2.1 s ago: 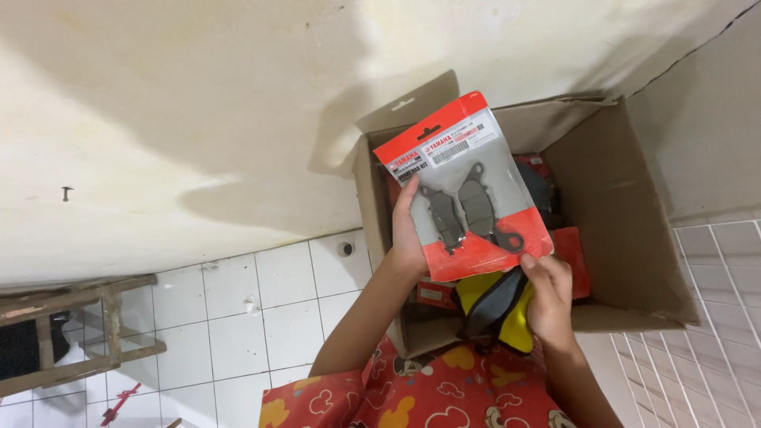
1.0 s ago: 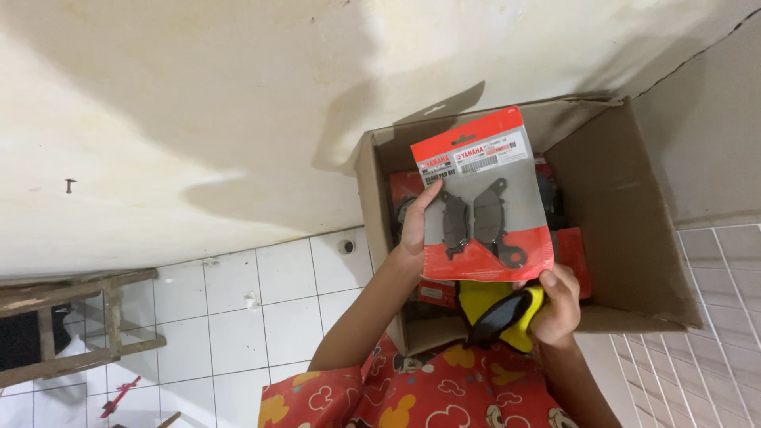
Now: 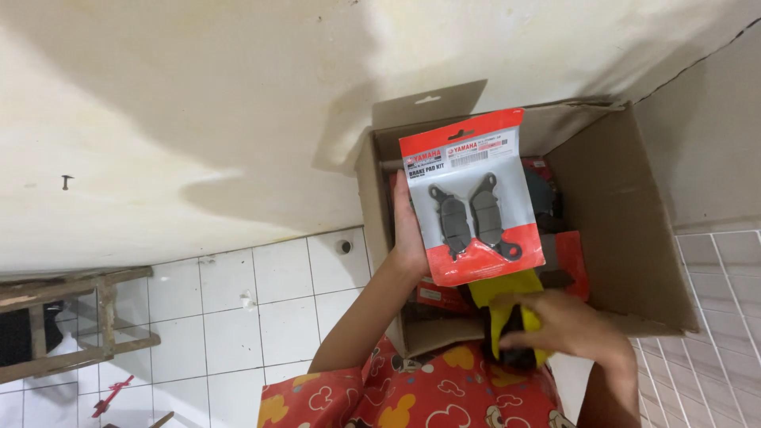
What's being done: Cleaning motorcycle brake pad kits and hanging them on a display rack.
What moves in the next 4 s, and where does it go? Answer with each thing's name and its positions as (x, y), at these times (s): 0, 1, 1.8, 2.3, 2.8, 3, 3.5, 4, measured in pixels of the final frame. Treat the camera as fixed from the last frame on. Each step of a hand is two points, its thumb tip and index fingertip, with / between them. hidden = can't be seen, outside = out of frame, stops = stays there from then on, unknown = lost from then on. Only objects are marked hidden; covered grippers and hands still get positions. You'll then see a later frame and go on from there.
red Yamaha brake pad package: (471, 200) (468, 198) (461, 198) (481, 201) (456, 212) (471, 215) (459, 214) (461, 211)
yellow and gray cloth: (512, 315) (472, 236) (504, 186) (451, 209) (489, 180) (461, 205) (479, 182) (489, 180)
left hand: (404, 171)/(454, 167) (401, 167)/(457, 169) (406, 170)/(457, 169) (419, 175)/(451, 172) (417, 176)/(449, 171) (414, 176)/(450, 171) (405, 177)/(450, 172) (399, 178)/(454, 171)
right hand: (508, 345)/(503, 304) (440, 255)/(438, 211) (476, 171)/(475, 147) (424, 200)/(412, 175) (468, 167)/(467, 135) (449, 166)/(456, 129) (444, 176)/(440, 145) (446, 182)/(443, 165)

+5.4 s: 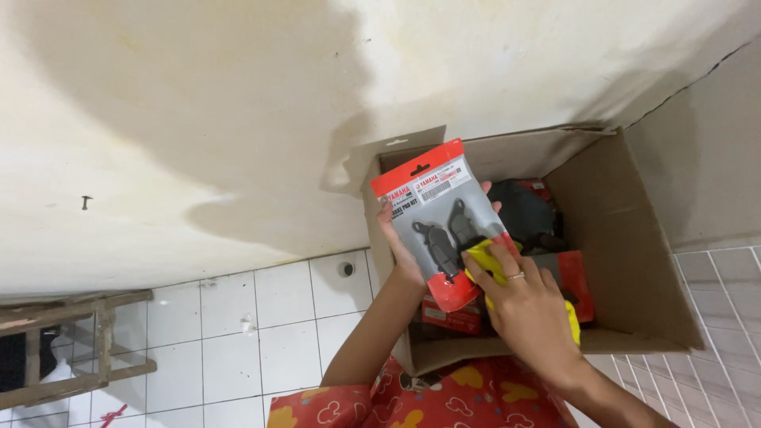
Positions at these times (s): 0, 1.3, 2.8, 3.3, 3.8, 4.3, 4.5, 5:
red Yamaha brake pad package: (444, 224) (450, 226) (450, 228) (442, 225) (440, 222) (444, 238) (458, 230) (442, 232)
yellow and gray cloth: (511, 285) (502, 317) (484, 328) (448, 341) (458, 265) (448, 204) (418, 230) (487, 214)
left hand: (386, 197)/(465, 179) (384, 196)/(461, 173) (381, 198)/(455, 169) (377, 201)/(449, 168) (378, 199)/(445, 159) (385, 198)/(421, 167) (387, 203)/(412, 178) (381, 210)/(436, 196)
right hand: (493, 293)/(470, 253) (492, 328)/(485, 287) (474, 340)/(468, 305) (445, 361)/(428, 321) (461, 258)/(477, 206) (436, 178)/(431, 149) (393, 230)/(391, 189) (459, 245)/(454, 211)

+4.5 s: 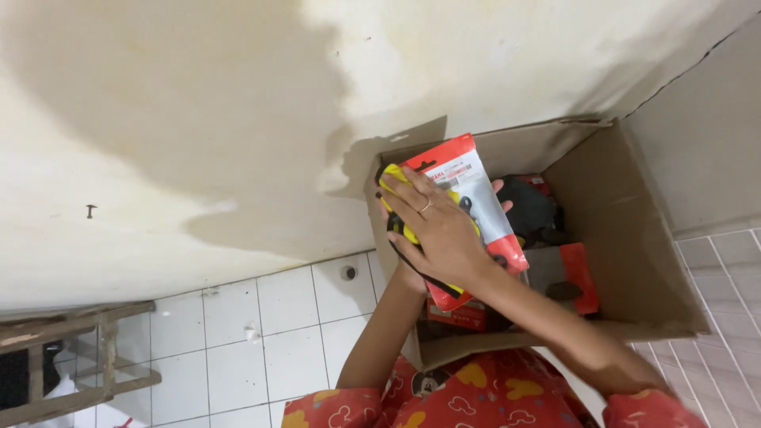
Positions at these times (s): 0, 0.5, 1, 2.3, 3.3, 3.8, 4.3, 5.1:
red Yamaha brake pad package: (458, 221) (442, 224) (433, 222) (432, 215) (440, 217) (492, 187) (435, 260) (425, 252)
yellow and gray cloth: (419, 220) (486, 202) (496, 205) (480, 306) (499, 288) (523, 294) (529, 291) (500, 304)
left hand: (387, 196)/(411, 171) (381, 204)/(435, 189) (378, 206)/(433, 188) (371, 202)/(429, 170) (373, 211)/(434, 165) (431, 238)/(441, 201) (436, 206)/(447, 182) (407, 212)/(419, 204)
right hand: (393, 221)/(390, 179) (459, 235)/(453, 201) (471, 231)/(456, 198) (469, 323)/(458, 290) (480, 280)/(473, 259) (557, 255)/(549, 258) (488, 301)/(486, 289) (477, 291)/(470, 277)

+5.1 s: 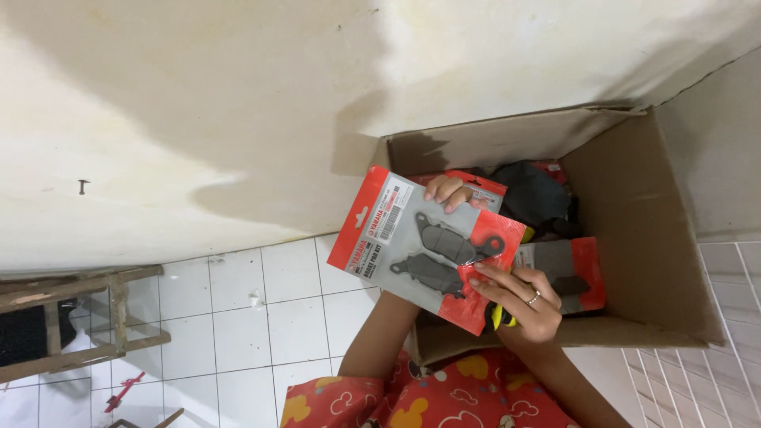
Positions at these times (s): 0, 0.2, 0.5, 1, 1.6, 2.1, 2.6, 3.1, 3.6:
red Yamaha brake pad package: (428, 250) (421, 245) (446, 254) (425, 249) (427, 243) (431, 232) (452, 209) (460, 210) (471, 222)
yellow and gray cloth: (504, 309) (498, 311) (485, 301) (507, 298) (506, 302) (507, 307) (509, 299) (602, 286) (542, 195)
left hand: (411, 205)/(424, 198) (410, 203)/(423, 195) (441, 178)/(471, 186) (446, 197)/(464, 220) (452, 167)/(459, 204) (425, 184)/(459, 192) (376, 191)/(472, 148) (399, 180)/(491, 155) (412, 186)/(477, 177)
right hand: (480, 293)/(474, 279) (482, 301)/(467, 281) (493, 312)/(474, 279) (500, 298)/(508, 263) (502, 299)/(495, 288) (514, 279)/(507, 268) (521, 287)/(516, 263) (663, 277)/(670, 228) (480, 201)/(478, 160)

